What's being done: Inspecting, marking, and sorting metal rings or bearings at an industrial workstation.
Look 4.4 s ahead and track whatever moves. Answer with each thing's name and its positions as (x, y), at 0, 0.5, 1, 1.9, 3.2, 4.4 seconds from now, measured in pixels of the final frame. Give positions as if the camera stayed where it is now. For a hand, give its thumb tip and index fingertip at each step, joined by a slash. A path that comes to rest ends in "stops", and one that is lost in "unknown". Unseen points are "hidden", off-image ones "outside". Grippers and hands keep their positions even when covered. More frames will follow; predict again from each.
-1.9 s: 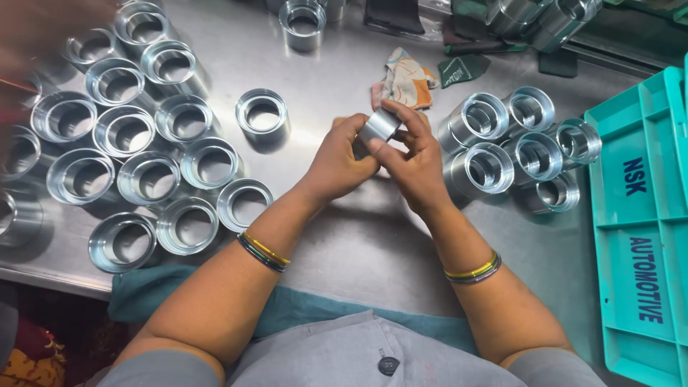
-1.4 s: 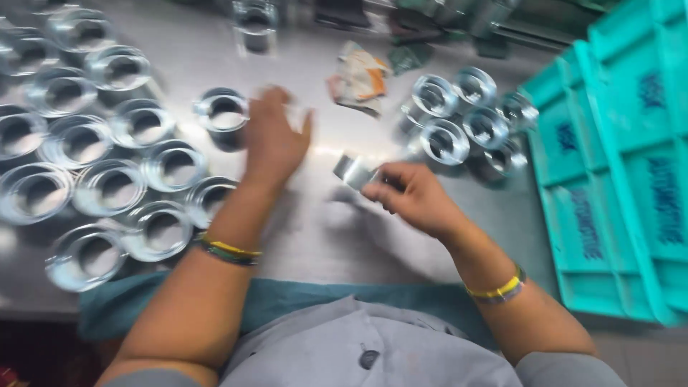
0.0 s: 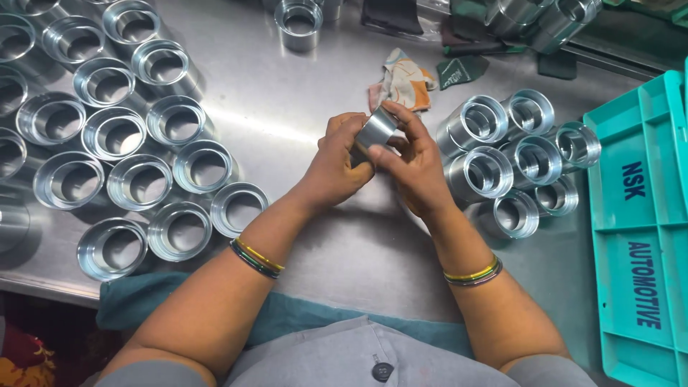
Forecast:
steel bearing ring: (376, 131) (374, 131) (367, 135) (580, 181) (581, 175) (581, 175)
steel bearing ring: hidden (262, 112) (262, 112) (287, 105) (387, 137) (430, 198)
left hand: (371, 163)/(373, 121) (367, 165)/(377, 118) (356, 112)/(363, 121) (319, 126)/(296, 120) (372, 173)/(387, 130) (393, 125)/(399, 135)
right hand: (392, 134)/(381, 113) (386, 136)/(379, 112) (408, 125)/(385, 129) (552, 203)/(573, 189) (391, 133)/(381, 110) (417, 227)/(432, 211)

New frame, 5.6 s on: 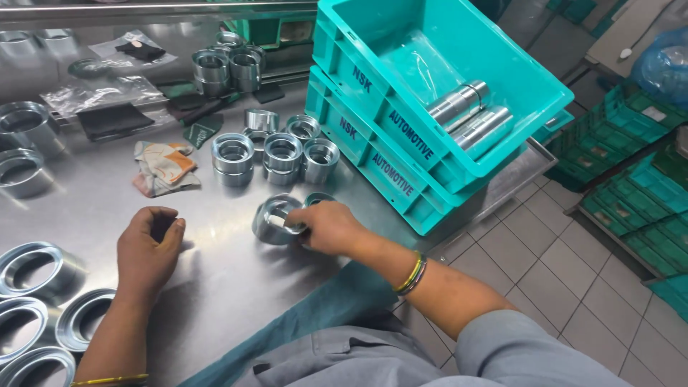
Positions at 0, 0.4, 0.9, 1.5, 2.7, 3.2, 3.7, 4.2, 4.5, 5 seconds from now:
steel bearing ring: (318, 206) (465, 41) (490, 100) (491, 103) hidden hidden hidden hidden hidden hidden
steel bearing ring: (277, 220) (416, 41) (477, 59) (472, 78) hidden hidden hidden hidden hidden hidden
stack of steel rings: hidden (417, 105) (455, 80) (450, 93) hidden hidden hidden hidden hidden hidden
steel bearing ring: hidden hidden hidden hidden (438, 6) (211, 232) (176, 231) (171, 232) stops
left hand: (182, 221)/(174, 217) (171, 228)/(161, 224) (134, 243)/(121, 244) (140, 257)/(128, 258) (197, 242)/(190, 237) (214, 250)/(205, 230) (193, 242)/(178, 228) (171, 243)/(169, 225) (168, 244)/(169, 227) (168, 245)/(166, 233)
right hand: (307, 241)/(292, 226) (423, 101)/(422, 73) (471, 95)/(476, 81) (483, 68)/(492, 58) (430, 28)/(425, 24) (205, 201)/(199, 211) (201, 213)/(183, 204) (178, 266)/(171, 213) (176, 269)/(168, 214) (176, 273)/(162, 217)

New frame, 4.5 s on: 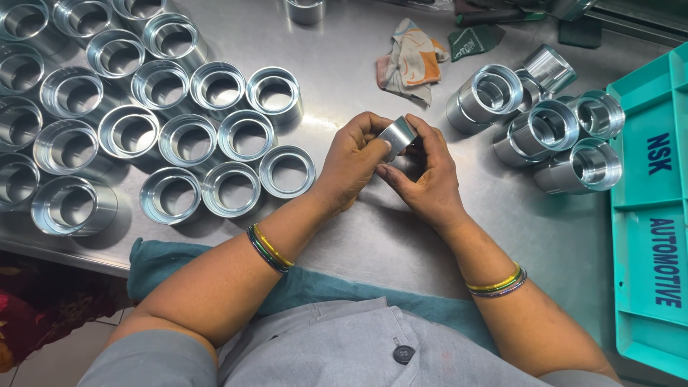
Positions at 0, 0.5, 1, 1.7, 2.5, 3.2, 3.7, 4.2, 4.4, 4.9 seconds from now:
steel bearing ring: (396, 137) (392, 139) (385, 126) (390, 159) (374, 168) (362, 170) (367, 173) (389, 199) (407, 183) (495, 104)
black marker with green cap: (492, 17) (492, 17) (476, 13) (472, 47) (624, 117) (457, 198) (453, 190) (458, 152) (463, 137) (386, 80)
left hand: (386, 145)/(397, 129) (385, 146)/(390, 133) (379, 121)/(383, 116) (406, 119)/(384, 84) (362, 102)/(383, 120) (355, 119)/(366, 122) (363, 123)/(372, 128) (396, 157)/(394, 174) (407, 141)/(399, 164) (362, 106)/(374, 140)
right hand: (375, 172)/(405, 117) (371, 175)/(403, 118) (472, 15)/(470, 1) (519, 7)/outside (580, 103)/(586, 97) (416, 178)/(423, 166) (417, 169)/(422, 161) (414, 165)/(417, 159) (415, 157)/(415, 155) (487, 133)/(491, 122)

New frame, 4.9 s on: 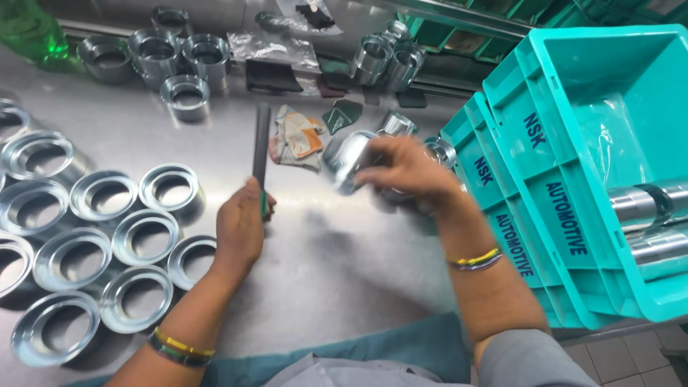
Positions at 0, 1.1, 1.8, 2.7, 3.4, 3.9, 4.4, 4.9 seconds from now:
steel bearing ring: (351, 160) (425, 84) (431, 81) stops
black marker with green cap: (261, 159) (294, 190) (298, 192) (300, 201) (293, 193) stops
stack of steel rings: (357, 156) (357, 156) (357, 156) (372, 188) (399, 237) (619, 123) hidden hidden
steel bearing ring: (399, 127) (399, 127) (399, 127) (399, 127) (399, 127) (399, 127) (399, 127) (391, 114)
left hand: (250, 183)/(271, 208) (290, 208)/(273, 224) (295, 208)/(278, 224) (289, 219)/(273, 186) (284, 203)/(259, 180) (286, 203)/(263, 179) (287, 206)/(266, 183) (291, 204)/(271, 180)
right hand: (358, 181)/(359, 172) (421, 94)/(422, 83) (418, 71)/(427, 39) (356, 221)/(343, 182) (401, 234)/(401, 209) (631, 108)/(637, 106) (569, 138)/(585, 112) (385, 132)/(387, 110)

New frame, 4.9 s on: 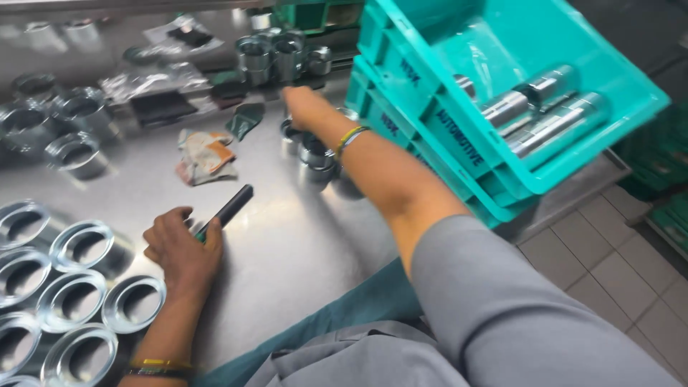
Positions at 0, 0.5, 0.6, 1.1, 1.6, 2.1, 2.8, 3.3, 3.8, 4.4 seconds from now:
steel bearing ring: (358, 152) (358, 152) (358, 152) (358, 152) (358, 152) (350, 163) (353, 122) stops
steel bearing ring: (295, 102) (459, 21) (519, 31) (535, 75) (548, 80) hidden hidden hidden hidden hidden
stack of steel rings: (316, 157) (316, 157) (316, 157) (316, 157) (316, 157) (316, 157) (323, 172) (447, 24) (423, 7) hidden
right hand: (296, 121)/(290, 100) (463, 9)/(466, 8) (510, 23)/(527, 16) (527, 85)/(536, 53) (541, 74)/(546, 68) (348, 189)/(328, 148) (337, 191)/(331, 175) (446, 13)/(437, 11) outside/(406, 20) (359, 63)/(359, 47)

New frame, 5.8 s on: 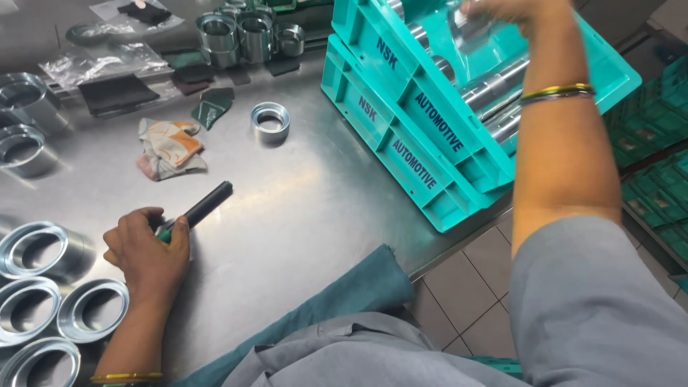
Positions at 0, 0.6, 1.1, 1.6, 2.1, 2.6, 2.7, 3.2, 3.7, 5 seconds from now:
black marker with green cap: (197, 212) (206, 211) (185, 214) (188, 207) (193, 202) (187, 203) (188, 201) (224, 170) stops
steel bearing ring: (270, 123) (270, 123) (265, 124) (293, 174) hidden hidden hidden hidden hidden hidden
steel bearing ring: (93, 311) (93, 311) (93, 311) (93, 311) (93, 311) (93, 311) (93, 311) (93, 311) (88, 314) (172, 179)
left hand: (187, 225)/(161, 216) (191, 225)/(165, 218) (177, 228)/(155, 216) (203, 228)/(176, 209) (204, 231)/(188, 208) (177, 229)/(163, 211) (185, 225)/(169, 210) (204, 215)/(179, 199) (109, 276)/(77, 272) (189, 172)/(190, 172)

